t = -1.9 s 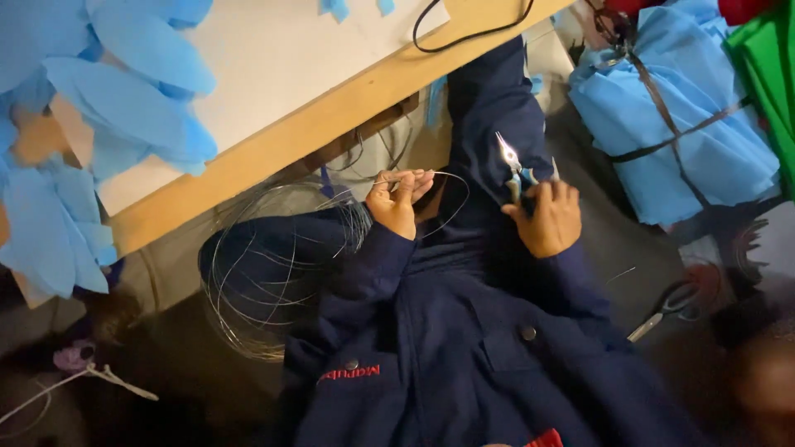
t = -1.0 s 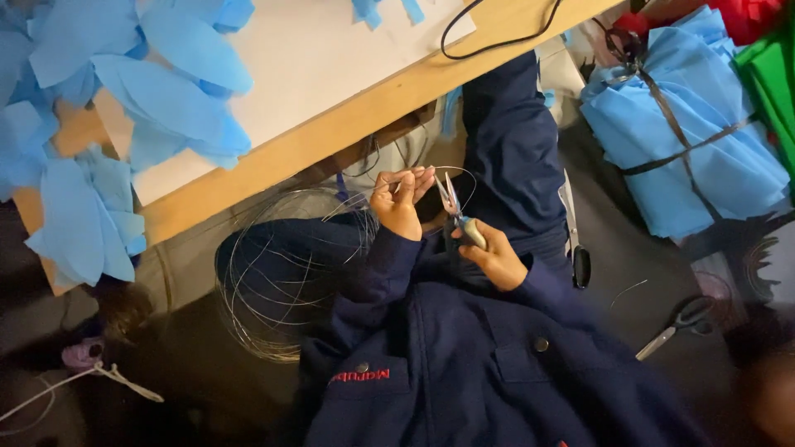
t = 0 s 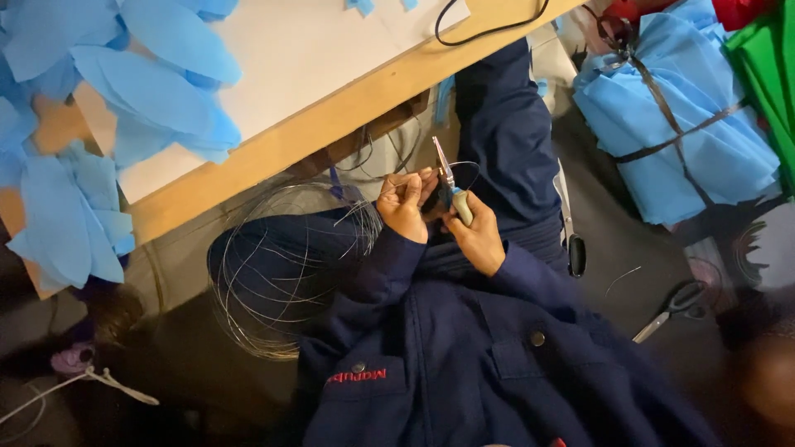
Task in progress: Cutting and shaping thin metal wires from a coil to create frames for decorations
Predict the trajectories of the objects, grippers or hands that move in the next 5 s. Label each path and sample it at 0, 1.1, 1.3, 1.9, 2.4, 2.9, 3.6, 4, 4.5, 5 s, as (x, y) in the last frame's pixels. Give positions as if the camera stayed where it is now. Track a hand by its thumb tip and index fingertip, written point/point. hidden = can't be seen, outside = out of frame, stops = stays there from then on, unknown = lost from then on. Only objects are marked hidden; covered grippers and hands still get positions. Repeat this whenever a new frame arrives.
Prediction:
needle-nose pliers with blue handles: (452, 187) (456, 189) (455, 188) (454, 188) (459, 188) (458, 185) (471, 194) (469, 212) (544, 160) (516, 163)
short piece of silver wire: hidden hidden hidden hidden hidden hidden (394, 165) (434, 175) (443, 174) (454, 179)
short piece of silver wire: (390, 191) (389, 195) (389, 196) (388, 197) (392, 198) (392, 197) (394, 165) (437, 177) (446, 177) (455, 185)
left hand: (416, 176)/(416, 179) (417, 180)/(417, 183) (418, 181)/(416, 184) (419, 181)/(417, 184) (428, 181)/(426, 186) (426, 178)/(426, 181) (423, 157)/(423, 165) (471, 181)/(470, 187) (475, 187)/(473, 191) (490, 208)/(486, 207)
right hand: (447, 216)/(452, 213) (445, 221)/(450, 214) (448, 218)/(452, 213) (447, 217)/(450, 213) (432, 213)/(444, 213) (440, 202)/(455, 220) (453, 211)/(462, 229) (467, 243)/(473, 236) (532, 184)/(542, 184) (489, 185)/(486, 175)

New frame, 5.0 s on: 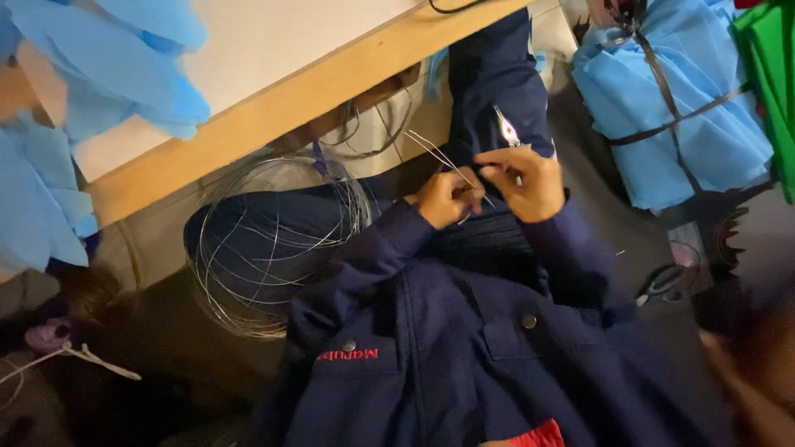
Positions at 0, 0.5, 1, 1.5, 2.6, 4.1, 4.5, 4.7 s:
short piece of silver wire: (447, 164) (405, 76) outside outside stops
short piece of silver wire: (448, 170) (437, 176) (427, 183) (415, 152) (394, 133) (383, 141) (444, 144) (451, 134)
left hand: (483, 195)/(479, 193) (446, 162)/(463, 174) (427, 180)/(444, 190) (433, 147)/(435, 155) (393, 126)/(391, 113) (372, 118)/(381, 114) (410, 191)/(415, 183) (416, 197)/(425, 199)
right hand: (484, 171)/(481, 161) (404, 92)/(412, 87) outside (489, 65)/(483, 83) (419, 176)/(417, 159) (412, 180)/(406, 161) (422, 155)/(424, 131) (436, 141)/(431, 125)

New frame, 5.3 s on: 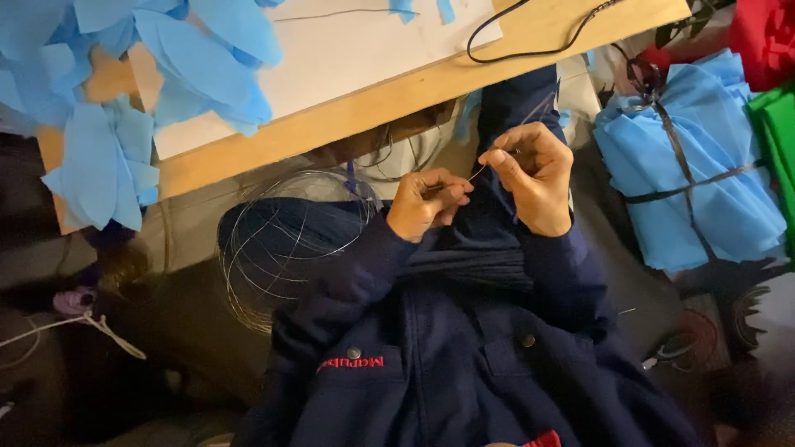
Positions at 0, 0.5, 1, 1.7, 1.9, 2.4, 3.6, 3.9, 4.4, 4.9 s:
short piece of silver wire: (503, 147) (498, 146) (443, 152) (417, 157) (420, 160) (418, 173) (419, 194) (419, 197) (420, 206) (424, 199)
left hand: (461, 187)/(464, 187) (466, 176)/(467, 174) (451, 135)/(449, 121) (412, 147)/(409, 141) (418, 152)/(416, 145) (420, 153)/(419, 145) (425, 162)/(421, 159) (424, 167)/(421, 163) (422, 160)/(423, 156) (430, 152)/(426, 150)
right hand: (493, 150)/(499, 148) (483, 149)/(490, 145) (437, 164)/(444, 154) (429, 160)/(427, 152) (418, 167)/(425, 158) (422, 163)/(428, 159) (424, 167)/(437, 165) (422, 169)/(435, 167) (421, 167)/(436, 161) (424, 173)/(434, 166)

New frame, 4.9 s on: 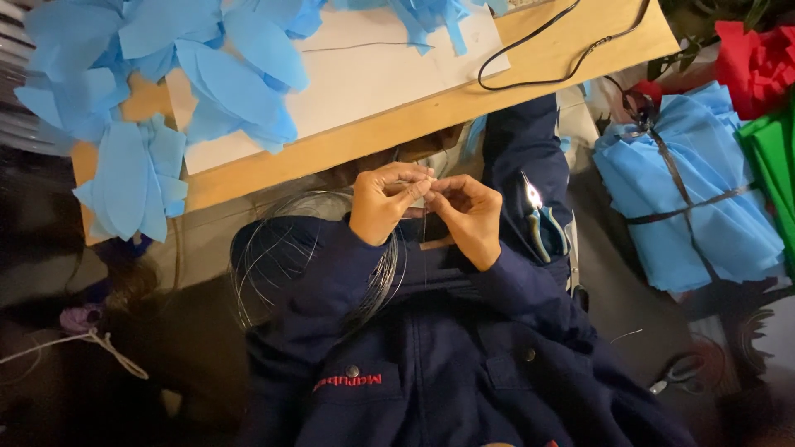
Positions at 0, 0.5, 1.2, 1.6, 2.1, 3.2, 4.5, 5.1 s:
short piece of silver wire: (425, 221) (428, 198) (422, 175) (436, 188) (434, 187) (412, 187) (417, 194) (409, 201)
left hand: (430, 178)/(426, 176) (430, 175)/(426, 177) (392, 143)/(389, 152) (405, 155)/(403, 164) (404, 158)/(403, 165) (383, 172)/(385, 174) (404, 187)/(406, 191) (440, 204)/(438, 206)
right hand: (425, 197)/(433, 190) (425, 194)/(432, 186) (439, 192)/(439, 180) (451, 202)/(452, 193) (448, 204)/(447, 199) (467, 214)/(464, 197) (453, 203)/(451, 203) (451, 205)/(455, 209)

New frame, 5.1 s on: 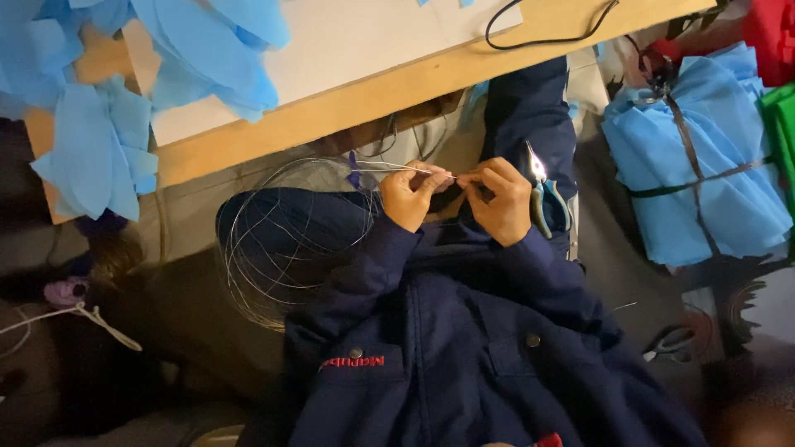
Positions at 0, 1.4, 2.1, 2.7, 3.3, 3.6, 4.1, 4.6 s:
needle-nose pliers with blue handles: (543, 185) (458, 217) (460, 201) (464, 200) (462, 198) (478, 199) (475, 230) (553, 198)
short piece of silver wire: (412, 169) (381, 198) (383, 203) (394, 203) (395, 206) (399, 208) (451, 186) (456, 191)
short piece of silver wire: hidden hidden hidden hidden hidden (401, 208) (453, 189) (458, 194)
left hand: (445, 173)/(443, 175) (411, 181)/(409, 187) (413, 188)/(413, 195) (421, 189)/(421, 195) (426, 185)/(428, 194) (432, 180)/(435, 188) (474, 204)/(471, 203) (471, 198)/(470, 201)
right hand: (459, 176)/(464, 180) (455, 248)/(458, 242) (449, 233)/(453, 232) (433, 223)/(443, 219) (445, 213)/(455, 218) (463, 214)/(469, 227) (463, 255)/(471, 242) (535, 226)/(545, 220)

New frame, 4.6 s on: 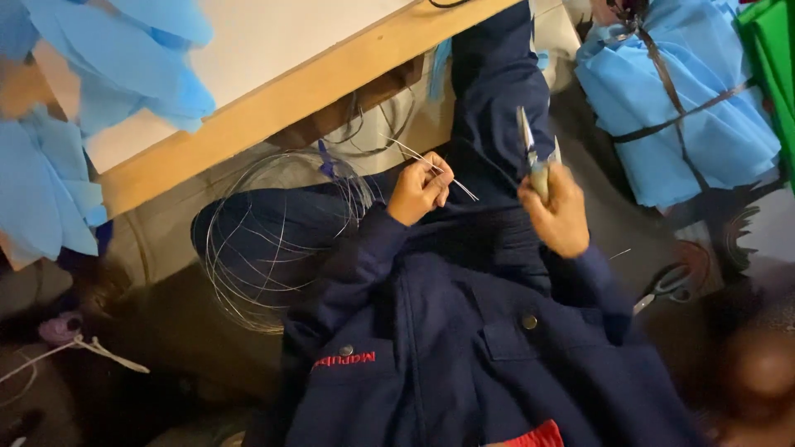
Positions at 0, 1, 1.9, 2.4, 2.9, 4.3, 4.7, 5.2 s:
needle-nose pliers with blue handles: (534, 161) (508, 139) stops
short piece of silver wire: (434, 168) (436, 168) (419, 191) (429, 35) (434, 143) (479, 125) (498, 119) (498, 102)
short piece of silver wire: (436, 170) (443, 164) hidden hidden hidden outside stops
left hand: (450, 173)/(449, 176) (465, 203)/(464, 199) (420, 180)/(442, 194) (403, 141)/(418, 156) (428, 143)/(433, 160) (445, 165)/(428, 184) (440, 156)/(429, 182) (385, 115)/(385, 111)
right hand: (518, 194)/(528, 186) (434, 176)/(435, 167) unknown

